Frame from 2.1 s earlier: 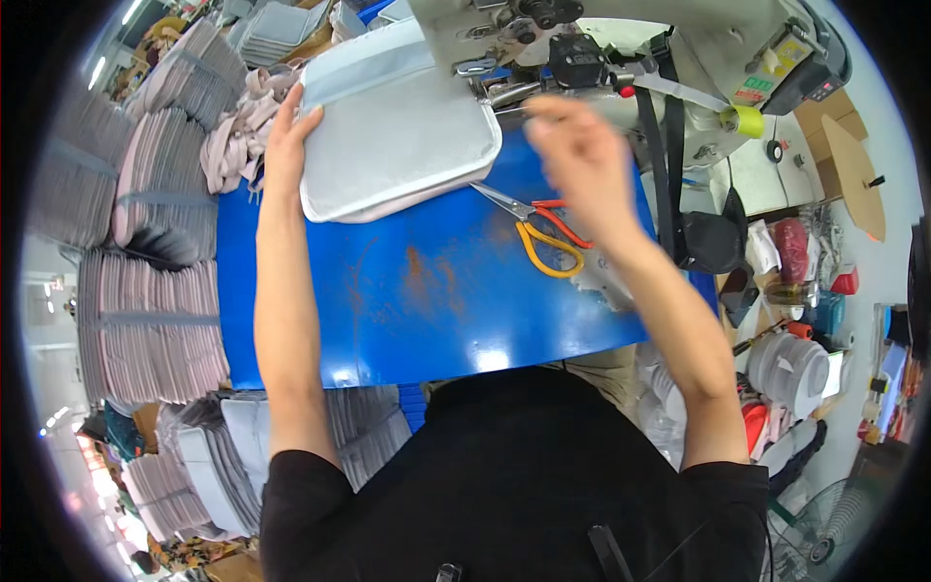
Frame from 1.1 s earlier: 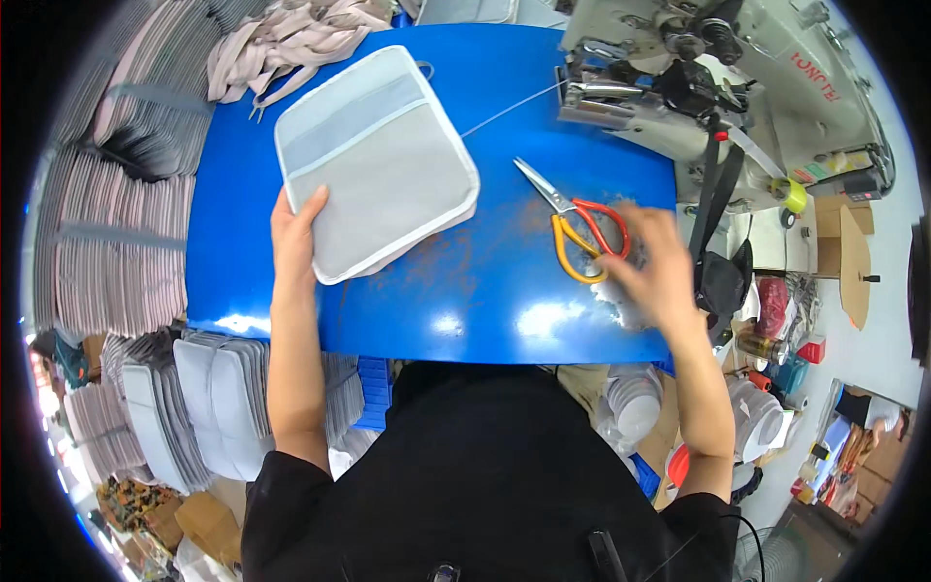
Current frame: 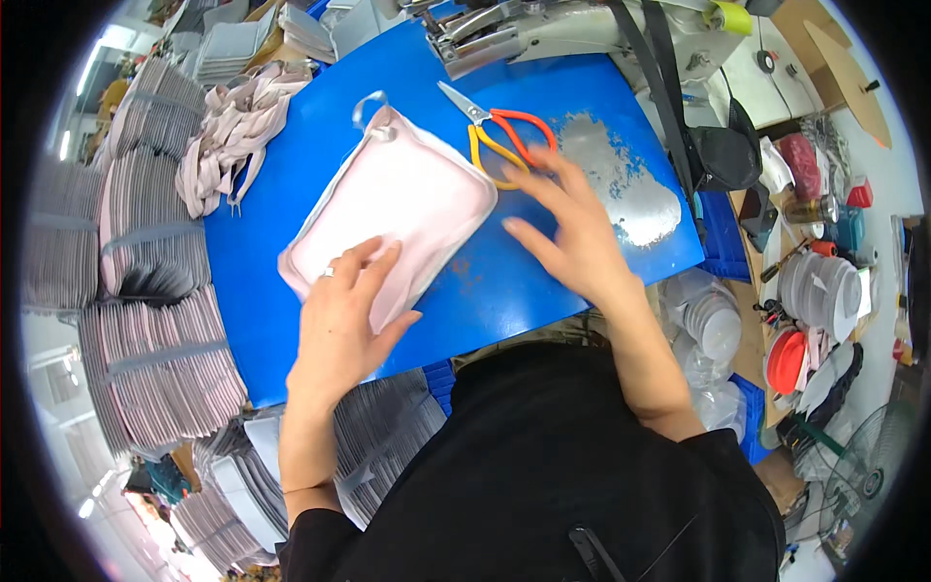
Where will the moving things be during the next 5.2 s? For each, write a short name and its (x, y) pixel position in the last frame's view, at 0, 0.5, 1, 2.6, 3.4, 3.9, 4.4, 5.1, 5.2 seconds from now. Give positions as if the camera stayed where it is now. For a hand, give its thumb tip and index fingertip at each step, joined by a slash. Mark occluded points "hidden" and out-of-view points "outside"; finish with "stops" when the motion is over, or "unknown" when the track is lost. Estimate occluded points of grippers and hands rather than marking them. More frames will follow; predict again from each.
grey and pink fabric pouch: (390, 218) (436, 213) stops
clear plastic bag of tape rolls: (713, 407) (713, 407) (713, 407) (715, 439) (701, 430) (682, 385) (677, 384) (690, 405) (704, 400)
stack of white tape rolls: hidden hidden hidden hidden hidden hidden hidden (743, 410) (791, 393)
left hand: (392, 306)/(392, 243) (484, 317)/(507, 290) (552, 343)/(586, 330) (715, 426)/(732, 413) (670, 416)/(668, 404) (716, 360)/(704, 356) (710, 360)/(702, 354) (711, 342)/(702, 335) (709, 343)/(700, 336)
right hand: (519, 225)/(519, 178) (659, 318)/(661, 326) (683, 332)/(686, 329) (720, 463)/(711, 463) (719, 403)/(711, 399) (641, 362)/(646, 356) (650, 389)/(658, 382) (751, 434)/(749, 422) (789, 426)/(781, 414)

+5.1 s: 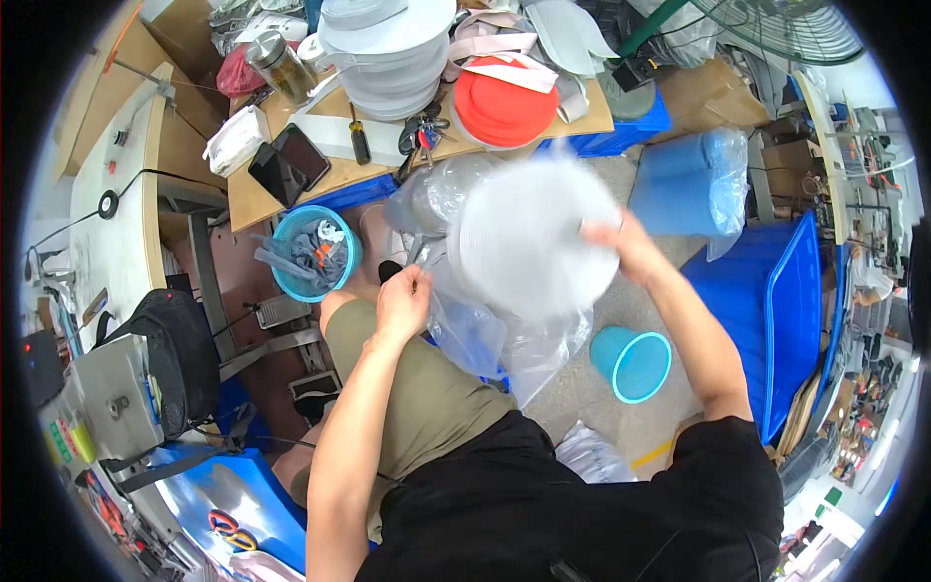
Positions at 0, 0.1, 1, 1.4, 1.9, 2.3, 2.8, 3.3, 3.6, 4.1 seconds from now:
clear plastic bag of tape rolls: (502, 332) (503, 303) (501, 286) (502, 287) (440, 299) (489, 301) (494, 310) (485, 300) (478, 296) (484, 287)
stack of white tape rolls: (535, 237) (537, 124) (516, 67) (508, 48) stops
roll of light grey binding tape: hidden hidden hidden hidden (511, 280) outside (543, 41) (273, 436) (280, 444) (270, 438)
left hand: (427, 275)/(416, 289) (428, 278)/(416, 293) (431, 282)/(418, 299) (434, 288)/(422, 304) (421, 276)/(410, 293) (421, 280)/(410, 297) (426, 279)/(407, 248) (246, 488)/(246, 462) (255, 499)/(255, 476) (241, 492)/(241, 467)
right hand: (579, 232)/(570, 207) (592, 141)/(575, 137) (492, 275)/(509, 270) (486, 273)/(505, 265) (549, 271)/(562, 229) outside/(580, 11) (606, 79)/(593, 66) (433, 323)/(454, 317) (417, 317)/(419, 321) (450, 287)/(448, 288)

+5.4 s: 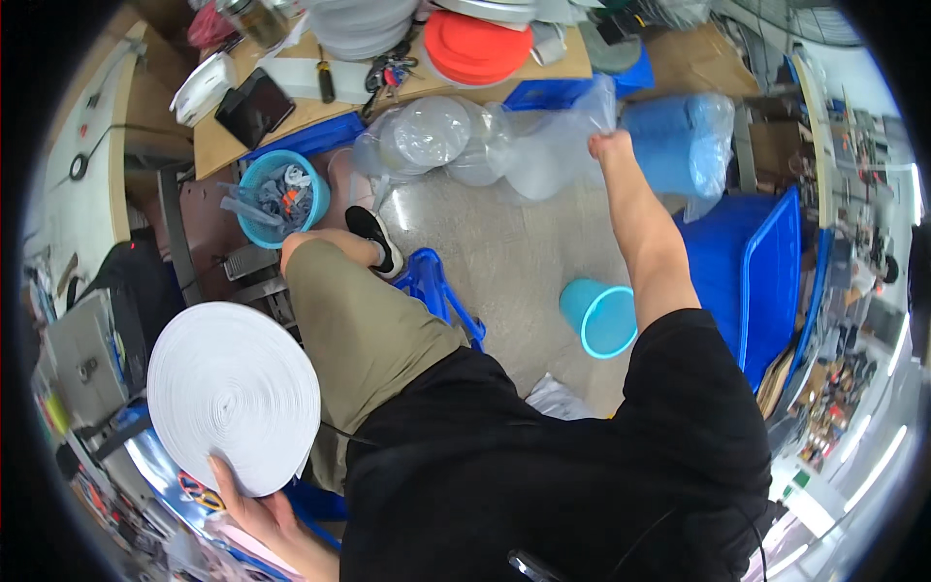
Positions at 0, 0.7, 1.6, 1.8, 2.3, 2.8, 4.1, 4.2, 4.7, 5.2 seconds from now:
clear plastic bag of tape rolls: (560, 148) (571, 137) (413, 205) stops
roll of light grey binding tape: (233, 397) (240, 401) (246, 569) outside (251, 551) (202, 566) outside outside hidden hidden
left hand: (209, 457)/(212, 434) (219, 450)/(221, 426) (282, 579)/(267, 559) outside/(269, 564) (238, 559)/(242, 527) (202, 554)/(190, 511) (201, 563)/(185, 547) (200, 561)/(185, 546) (185, 537)/(175, 521) (131, 433)/(119, 422)
right hand: (615, 133)/(613, 124) (562, 121)/(557, 121) unknown

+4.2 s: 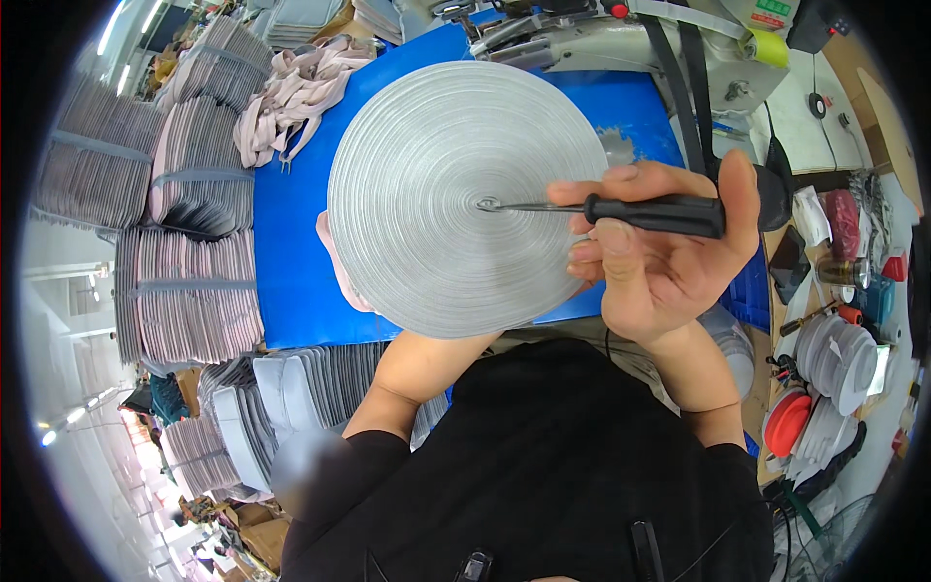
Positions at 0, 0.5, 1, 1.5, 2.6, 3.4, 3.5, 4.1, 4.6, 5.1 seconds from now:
scissors with red and yellow handles: (538, 135) (538, 135) (538, 135) (538, 135) (538, 135) (538, 135) (538, 135) (517, 164) (705, 334) (691, 329)
roll of light grey binding tape: (470, 201) (522, 180) hidden hidden hidden hidden hidden hidden hidden hidden
black-handled screwdriver: (626, 212) (612, 198) (879, 146) hidden hidden hidden hidden hidden hidden hidden
left hand: (510, 154)/(588, 172) (531, 129)/(594, 151) (714, 165)/(705, 126) (636, 224)/(645, 186) (629, 222)/(635, 188) (850, 167)/(837, 152) (842, 159)/(834, 154) (737, 137)/(751, 132) (670, 233)/(719, 201) (660, 266)/(718, 229)
right hand: (601, 227)/(744, 146) (577, 261)/(668, 142) (900, 257)/(902, 208) unknown

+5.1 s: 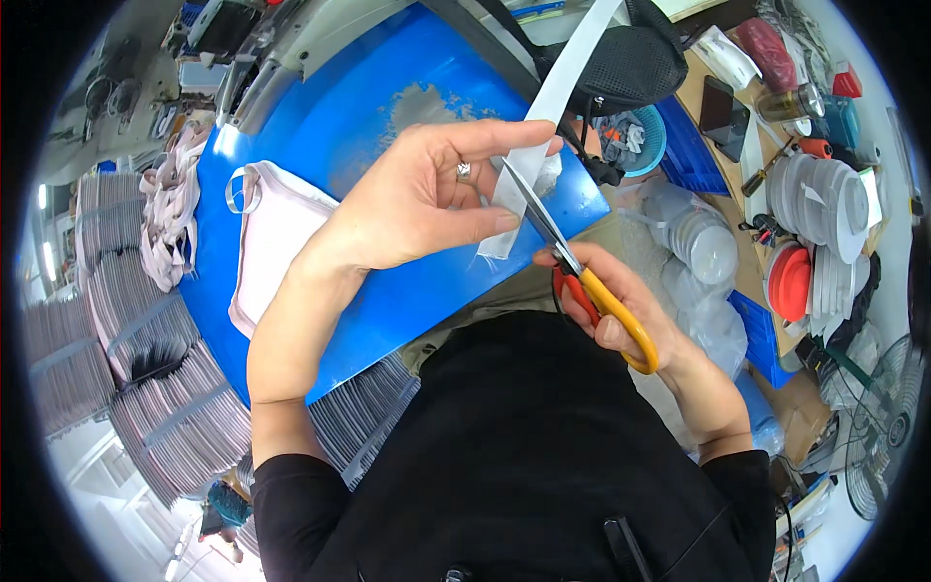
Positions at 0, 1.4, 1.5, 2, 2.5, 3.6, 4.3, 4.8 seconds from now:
scissors with red and yellow handles: (579, 279) (484, 164) stops
left hand: (500, 226)/(557, 140) (553, 97)/(548, 70) (569, 101)/(568, 82) outside outside (718, 130)/(716, 127) (691, 128)/(686, 130) (706, 226)/(700, 217)
right hand: (583, 335)/(542, 260) (680, 126)/(688, 112) (642, 108)/(645, 54) outside outside outside outside outside

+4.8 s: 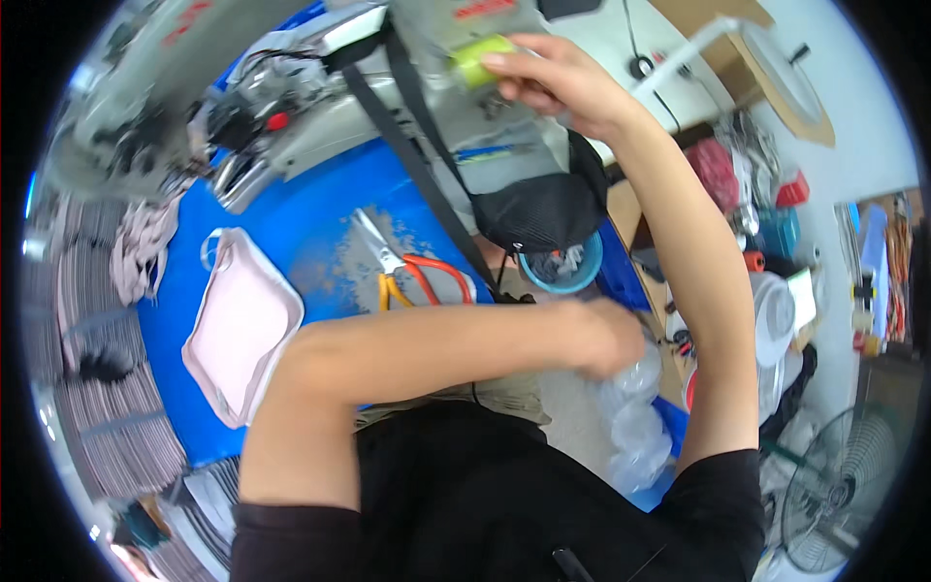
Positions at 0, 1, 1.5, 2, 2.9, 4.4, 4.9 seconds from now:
left hand: (608, 353)/(605, 344) (454, 73)/(454, 66) (470, 71)/(467, 54) (420, 86)/(416, 89) (297, 193)/(290, 172) (298, 297)/(293, 279) (297, 297)/(292, 278)
right hand: (485, 63)/(480, 71) (516, 92)/(491, 82) (508, 95)/(485, 70) (671, 80)/(665, 57) (324, 161)/(325, 147) (321, 92)/(336, 81) (328, 87)/(343, 71)

